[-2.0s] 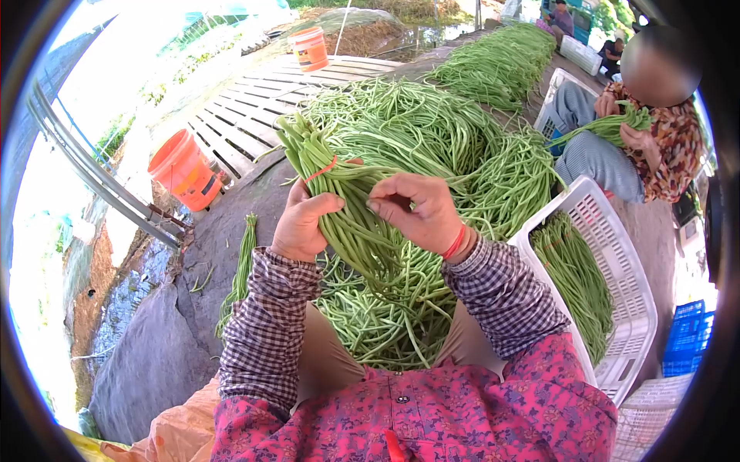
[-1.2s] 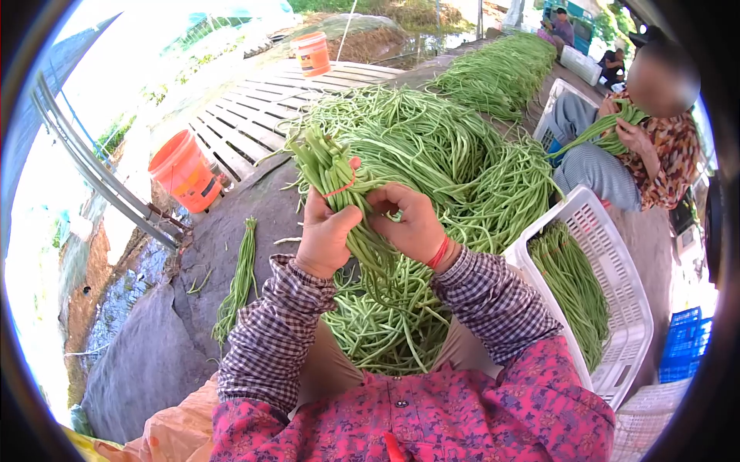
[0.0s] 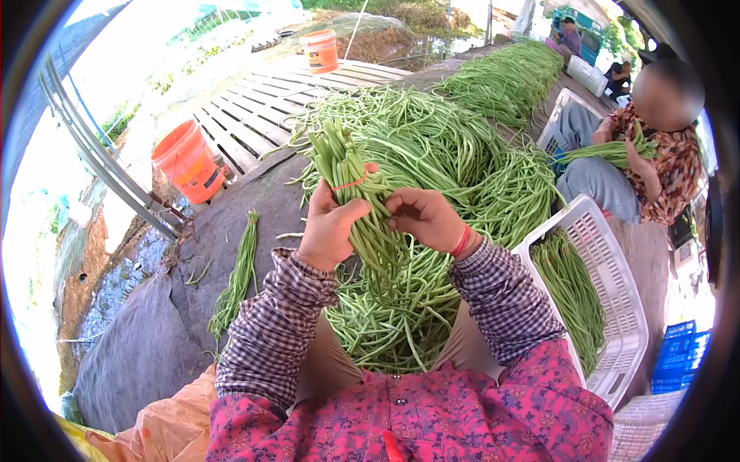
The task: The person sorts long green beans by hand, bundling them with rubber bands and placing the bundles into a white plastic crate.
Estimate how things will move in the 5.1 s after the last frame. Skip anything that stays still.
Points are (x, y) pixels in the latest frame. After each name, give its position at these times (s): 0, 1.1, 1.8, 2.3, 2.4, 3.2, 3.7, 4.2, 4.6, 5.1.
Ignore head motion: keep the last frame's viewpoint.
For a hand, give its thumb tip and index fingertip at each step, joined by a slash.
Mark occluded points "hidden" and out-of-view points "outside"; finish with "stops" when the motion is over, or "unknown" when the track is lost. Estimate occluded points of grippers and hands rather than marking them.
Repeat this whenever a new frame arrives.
thick banded bundle of long beans: (365, 208) (371, 188) (432, 223) (441, 213) (437, 209) (406, 205) (398, 273) (367, 248) (365, 240) (345, 229)
thin banded bundle of long beans: (240, 273) (240, 273) (240, 273) (240, 273) (240, 273) (240, 273) (240, 273) (240, 273) (222, 254) (252, 204)
left hand: (367, 205)/(364, 166) (391, 200)/(388, 180) (443, 245)/(443, 222) (439, 232)/(442, 203) (432, 227)/(433, 198) (429, 197)/(426, 138) (421, 177)/(416, 191) (342, 227)/(342, 224) (255, 246)/(232, 239) (281, 240)/(281, 232)
right hand: (387, 229)/(390, 217) (407, 197)/(418, 154) (457, 218)/(463, 212) (467, 213)/(473, 206) (460, 213)/(465, 205) (388, 256)/(379, 222) (405, 249)/(401, 217) (369, 227)/(377, 218) (372, 221)/(377, 212) (346, 217)/(341, 197)

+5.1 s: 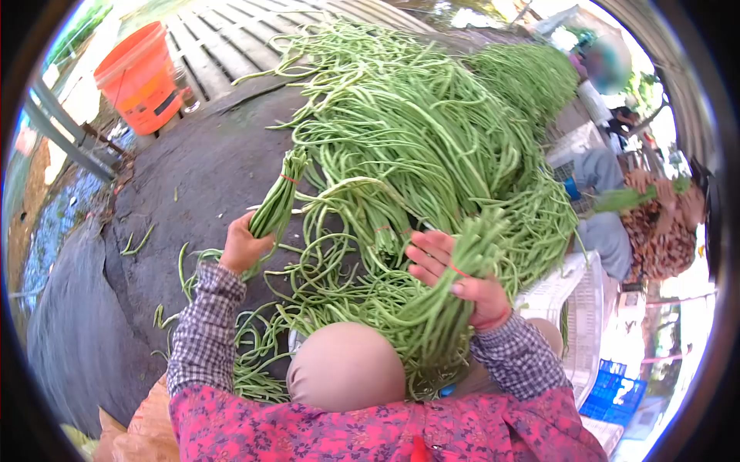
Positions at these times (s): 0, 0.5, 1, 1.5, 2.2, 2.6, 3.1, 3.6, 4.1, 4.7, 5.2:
thick banded bundle of long beans: (445, 303) (508, 299) (558, 335) (516, 358) (546, 320) (657, 396) (639, 387) (556, 322) (542, 323) (546, 336) (544, 335)
thin banded bundle of long beans: (266, 222) (600, 399) hidden (619, 438) (626, 390) (659, 389) (635, 383) (571, 318) (566, 318) (559, 329) (556, 329)
left hand: (273, 236)/(273, 223) (467, 340)/(482, 313) (634, 412)/(670, 386) (594, 438)/(600, 433) (644, 372)/(636, 383) (474, 246)/(470, 260) (496, 279)/(491, 296) (451, 318)/(445, 335) (465, 331)/(460, 347) (444, 336)/(440, 349) (427, 335)/(423, 349)
right hand: (456, 289)/(431, 233) (552, 353)/(549, 276) (578, 412)/(615, 365) (539, 426)/(582, 389) (593, 405)/(628, 361) unknown

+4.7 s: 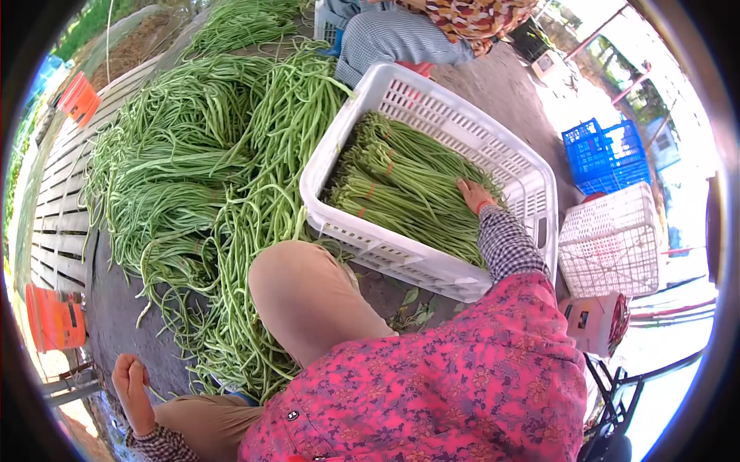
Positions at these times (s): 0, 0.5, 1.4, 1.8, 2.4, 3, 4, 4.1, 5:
banded bundle of long beans with uneven tips: hidden hidden (175, 212) (175, 212) (180, 188) (144, 216) (98, 423) (99, 418) (109, 395)
left hand: (135, 361)/(140, 369) (142, 362)/(147, 371) (130, 333)/(134, 340) (116, 339)/(104, 316) (206, 207)/(209, 189) (166, 235)/(160, 205) (108, 359)/(96, 323) (122, 364)/(115, 336) (126, 333)/(129, 303)
right hand: (457, 180)/(467, 180) (467, 191)/(475, 192) (488, 146)/(485, 141) (476, 176)/(468, 161) (422, 195)/(435, 174) (422, 190)/(436, 172) (150, 401)/(120, 364) (150, 384)/(123, 362) (149, 376)/(143, 362)

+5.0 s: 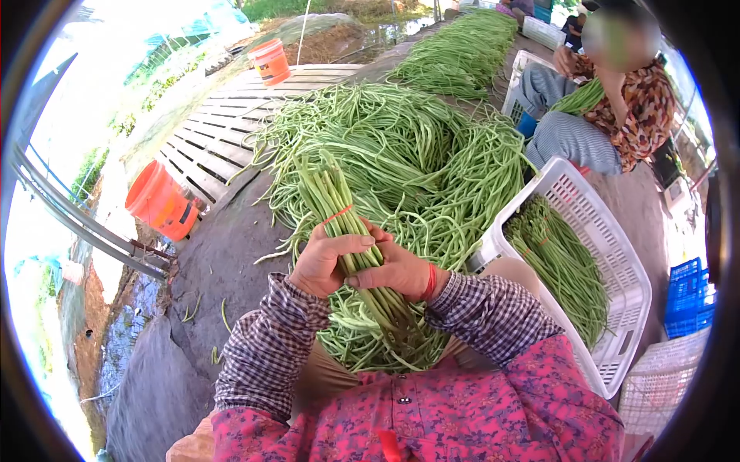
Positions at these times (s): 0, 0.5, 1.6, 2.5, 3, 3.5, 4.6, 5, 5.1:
banded bundle of long beans with uneven tips: (356, 248) (342, 253) (356, 245) (326, 248) (364, 243) (346, 244) (342, 280) (330, 281) (327, 281)
single long green bean: hidden hidden hidden (368, 215) (386, 215) (374, 225) (374, 269) (365, 246) (360, 247)
left hand: (363, 232)/(367, 218) (338, 211)/(341, 199) (364, 222)/(354, 208) (300, 221)/(322, 193) (361, 213)/(361, 196) (337, 217)/(339, 191) (347, 258)/(345, 229) (340, 263)/(335, 226) (335, 259)/(329, 224)
right hand: (350, 274)/(341, 265) (346, 287)/(341, 279) (357, 262)/(378, 247) (351, 249)/(351, 239) (360, 249)/(359, 228) (364, 238)/(361, 231) (356, 249)/(349, 264) (345, 257)/(337, 246) (344, 258)/(338, 253)

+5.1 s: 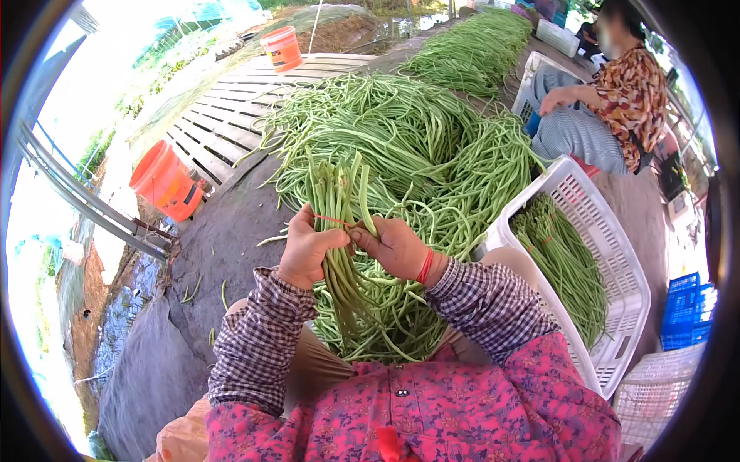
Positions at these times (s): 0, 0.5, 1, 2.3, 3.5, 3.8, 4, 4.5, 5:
banded bundle of long beans with uneven tips: (338, 252) (276, 240) (259, 254) (257, 240) (288, 217) (317, 221) (318, 228) (257, 222) (250, 221)
single long green bean: (370, 225) (366, 273) (370, 312) hidden hidden hidden hidden hidden hidden
single pale long bean: hidden hidden hidden hidden hidden hidden (380, 242) (361, 256) (475, 301)
left hand: (344, 235)/(339, 201) (255, 202)/(253, 185) (244, 210)/(247, 204) (258, 222)/(263, 204) (282, 194)/(285, 174) (320, 205)/(325, 179) (319, 208)/(325, 189) (227, 187)/(227, 173) (225, 194)/(225, 168)
right hand: (353, 235)/(347, 230) (366, 293)/(373, 289) (382, 330)/(390, 319) (350, 218)/(363, 220) (311, 230)/(311, 205) (326, 236)/(330, 227) (340, 216)/(338, 224) (357, 269)/(366, 271) (378, 254)/(361, 217)

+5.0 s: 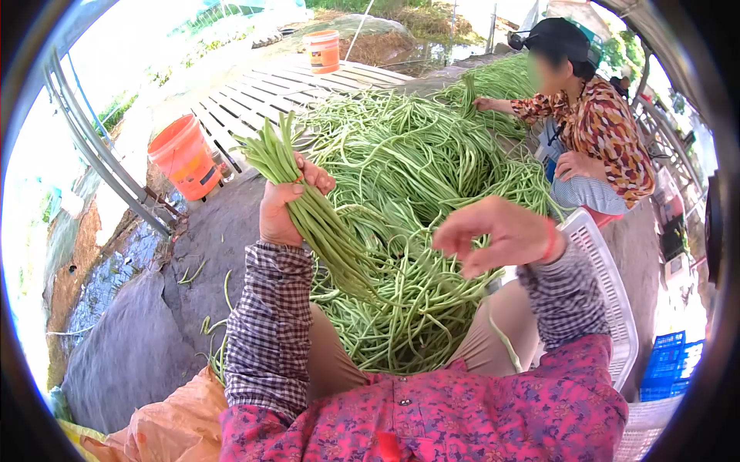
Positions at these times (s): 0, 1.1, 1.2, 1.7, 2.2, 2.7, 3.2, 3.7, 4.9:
banded bundle of long beans with uneven tips: (317, 222) (376, 248) (380, 245) (387, 253) (397, 252) (383, 242) (389, 245) (386, 238) (401, 259)
single pale long bean: (497, 329) (461, 359) stops
left hand: (296, 188)/(299, 161) (364, 191)/(362, 195) (352, 173)/(358, 187) (388, 215)/(388, 209) (393, 214)/(412, 212) (382, 210)/(372, 200) (391, 216)/(383, 202) (368, 201)/(361, 188) (402, 237)/(402, 221)
right hand: (461, 277)/(439, 240) (376, 288)/(370, 269) (379, 286)/(373, 272) (385, 295)/(377, 284) (397, 288)/(387, 283) (395, 251)/(400, 242) (402, 233)/(391, 236) (414, 235)/(413, 241) (409, 249)/(397, 250)

